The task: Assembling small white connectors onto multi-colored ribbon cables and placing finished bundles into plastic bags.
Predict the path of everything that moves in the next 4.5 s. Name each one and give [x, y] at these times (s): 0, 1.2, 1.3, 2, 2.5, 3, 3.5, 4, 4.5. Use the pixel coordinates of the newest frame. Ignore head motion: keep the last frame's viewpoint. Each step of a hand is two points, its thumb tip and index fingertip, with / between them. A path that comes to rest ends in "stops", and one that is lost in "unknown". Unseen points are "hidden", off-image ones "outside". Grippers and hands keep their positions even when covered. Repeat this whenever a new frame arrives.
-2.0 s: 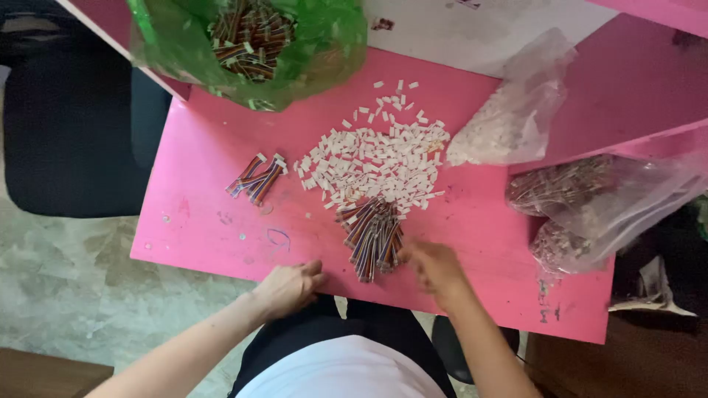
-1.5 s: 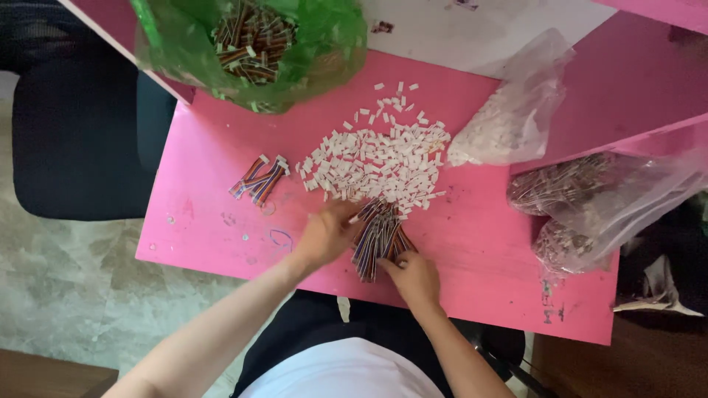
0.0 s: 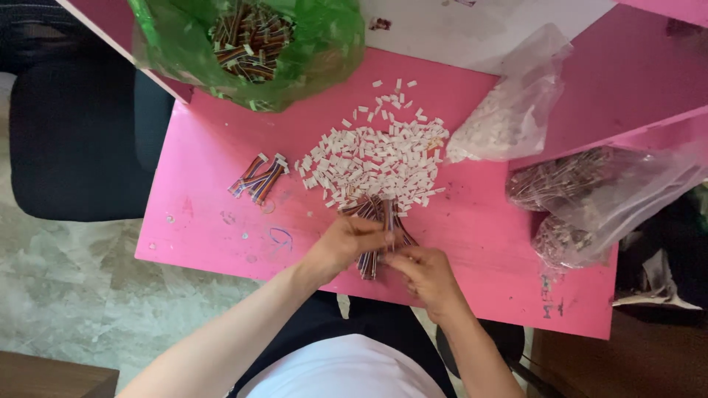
multi-colored ribbon cable: [389, 224] [374, 250] [373, 251] [358, 260] [349, 257] [347, 259] [342, 261] [344, 260] [349, 255]
small white connector: hidden [397, 230] [402, 238] [396, 249] stops
handful of white connectors: hidden [435, 257] [434, 260] [433, 274] [438, 273] [433, 273] [428, 256] [429, 272] [427, 256]
left hand: [384, 232]/[394, 231] [387, 236]/[396, 250] [389, 244]/[399, 253] [383, 253]/[388, 267] [380, 255]/[379, 267] [376, 257]/[379, 265] stops
right hand: [390, 258]/[384, 263] [430, 231]/[398, 215] [420, 232]/[402, 216] [410, 256]/[393, 239] [411, 254]/[398, 240] [405, 254]/[396, 243] stops

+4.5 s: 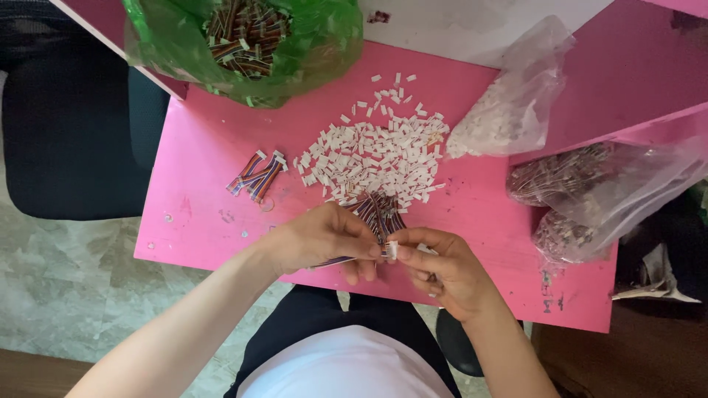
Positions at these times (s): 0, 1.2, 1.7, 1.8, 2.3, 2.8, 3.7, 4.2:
multi-colored ribbon cable: [350, 258] [359, 241] [357, 243] [357, 245] [273, 164] [268, 156] stops
multi-colored ribbon cable: hidden hidden hidden hidden hidden hidden [374, 260] [357, 245]
small white connector: [392, 250] [378, 239] [374, 243] [374, 246] [291, 158] [285, 137] stops
handful of white connectors: [427, 254] [416, 246] [412, 251] [410, 255] hidden hidden [420, 250] [412, 247]
left hand: [372, 254]/[374, 263] [362, 248]/[363, 258] [363, 249]/[359, 255] [361, 256]/[354, 256] [290, 173]/[292, 169] [364, 229]/[363, 227] [392, 237]/[404, 241] [378, 225]/[387, 234]
right hand: [404, 251]/[393, 240] [385, 246]/[382, 236] [381, 251]/[378, 240] [379, 251]/[376, 240] [411, 227]/[410, 235] [384, 236]/[396, 245] [404, 213]/[385, 221] [415, 223]/[393, 216]

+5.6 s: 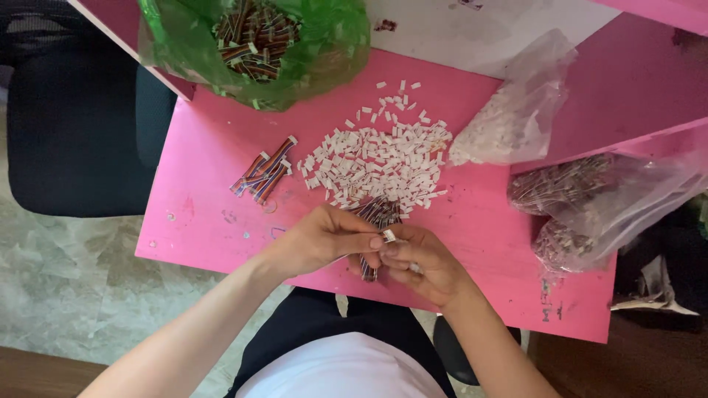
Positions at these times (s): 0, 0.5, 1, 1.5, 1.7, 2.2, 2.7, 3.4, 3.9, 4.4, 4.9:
multi-colored ribbon cable: [354, 250] [351, 264] [351, 261] [368, 249] [369, 241] [368, 235] [367, 238] [276, 161] stops
multi-colored ribbon cable: hidden hidden hidden hidden hidden hidden hidden hidden [409, 214] [389, 235] [386, 265]
small white connector: [388, 235] [398, 251] [393, 248] [385, 248] [383, 240] [383, 239] [381, 240] [299, 149] stops
handful of white connectors: [415, 265] [432, 270] [432, 271] [421, 247] [416, 247] [413, 245] [409, 251] [428, 253] [437, 265] stops
left hand: [375, 240]/[383, 248] [377, 255]/[379, 263] [378, 255]/[378, 263] [375, 253]/[372, 262] [374, 247]/[372, 259] [369, 244]/[363, 250] [368, 250]/[364, 250] [329, 196]/[329, 184] [400, 231]/[407, 232] [392, 215]/[406, 218] [407, 240]/[418, 250]
right hand: [388, 247]/[379, 246] [409, 243]/[395, 240] [407, 244]/[397, 239] [391, 249]/[384, 241] [385, 245]/[381, 235] [387, 245]/[383, 236] [383, 248]/[379, 240] [412, 254]/[419, 256] [424, 244]/[415, 256] [406, 257]/[395, 255] [421, 223]/[409, 230]

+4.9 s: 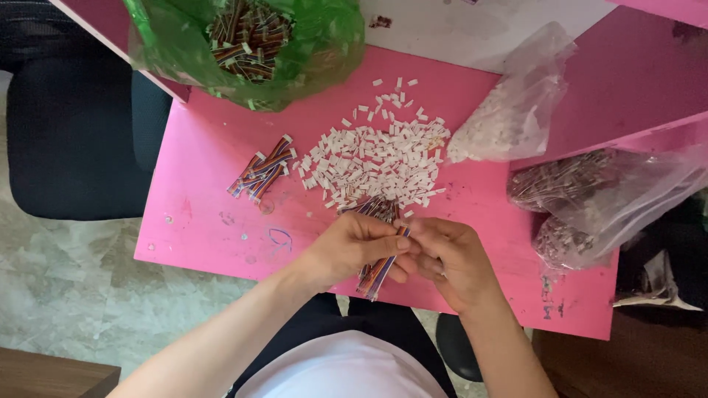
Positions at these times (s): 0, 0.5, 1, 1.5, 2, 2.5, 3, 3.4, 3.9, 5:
multi-colored ribbon cable: [383, 266] [367, 254] [362, 264] [364, 261] [354, 259] [353, 258] [374, 242] [371, 251] [360, 249] [377, 228]
small white connector: hidden [392, 235] [400, 246] [400, 250] [398, 249] [395, 250] [391, 239] [391, 247] [377, 247] [392, 230]
handful of white connectors: [433, 262] [423, 254] [427, 264] [428, 271] [434, 268] [435, 268] [427, 246] [427, 252] [410, 255] [420, 243]
left hand: [404, 241]/[415, 251] [382, 243]/[391, 248] [386, 255]/[395, 260] [386, 258]/[394, 263] [379, 257]/[381, 265] [380, 255]/[381, 262] [381, 250]/[374, 261] [375, 249]/[373, 261] [365, 254]/[361, 256] [375, 235]/[377, 226]
right hand: [418, 223]/[407, 231] [416, 228]/[403, 222] [410, 238]/[401, 234] [411, 250]/[397, 239] [414, 250]/[398, 241] [409, 252]/[399, 243] [394, 247]/[393, 240] [401, 249]/[395, 239] [383, 254]/[381, 243] [397, 234]/[392, 227]

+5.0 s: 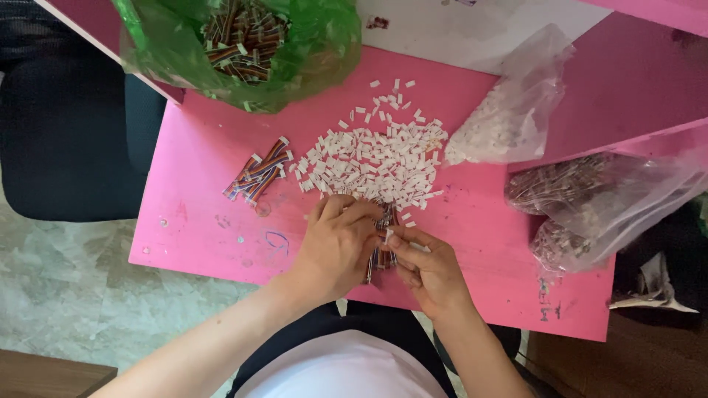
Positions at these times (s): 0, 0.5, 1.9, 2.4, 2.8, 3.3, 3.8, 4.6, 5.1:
multi-colored ribbon cable: [375, 233] [375, 234] [271, 152] stops
multi-colored ribbon cable: hidden hidden [404, 212] [388, 257] [377, 259] [365, 272] [365, 269] [355, 266] [352, 261]
small white connector: [389, 235] [386, 236] [291, 136] stops
handful of white connectors: [418, 248] [417, 248] hidden [439, 265] [430, 265] [419, 265] [425, 272] [436, 285] [434, 278]
left hand: [372, 240]/[375, 231] [375, 248]/[377, 241] [393, 231]/[399, 230] [395, 242]/[409, 247] [396, 242]/[406, 254] [385, 260]/[397, 267] [382, 258]/[396, 263] [380, 263]/[383, 274] [378, 257]/[379, 267]
right hand: [395, 239]/[390, 231] [390, 244]/[386, 237] [405, 247]/[390, 250] [422, 238]/[404, 244] [411, 227]/[399, 231] [416, 235]/[404, 235] [403, 246]/[392, 258] [414, 259]/[398, 250] [412, 253]/[399, 247]

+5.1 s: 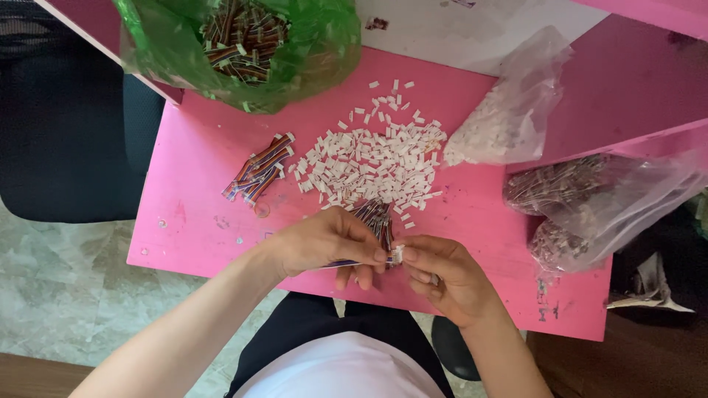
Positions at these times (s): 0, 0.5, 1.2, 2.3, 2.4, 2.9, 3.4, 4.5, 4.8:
multi-colored ribbon cable: [352, 262] [354, 261] [356, 260] [374, 251] [372, 248] [374, 248] [368, 251] [376, 258] [355, 221]
small white connector: [398, 253] [399, 254] [398, 254] [392, 249] [390, 245] [389, 249] [383, 253] [391, 256] [373, 228]
handful of white connectors: [434, 279] [437, 279] [439, 279] [426, 255] [421, 256] [423, 259] [415, 260] [423, 259] hidden
left hand: [378, 258]/[379, 267] [379, 260]/[380, 269] [378, 258]/[379, 266] [381, 259]/[377, 266] [374, 253]/[370, 263] [374, 252]/[376, 259] [370, 257]/[367, 261] [380, 248]/[374, 249] [357, 224]/[362, 228]
right hand: [412, 254]/[398, 248] [414, 255]/[401, 245] [412, 253]/[401, 244] [396, 257]/[391, 247] [390, 256]/[388, 247] [391, 257]/[390, 246] [386, 258]/[383, 247] [395, 261]/[392, 251] [406, 243]/[400, 243]

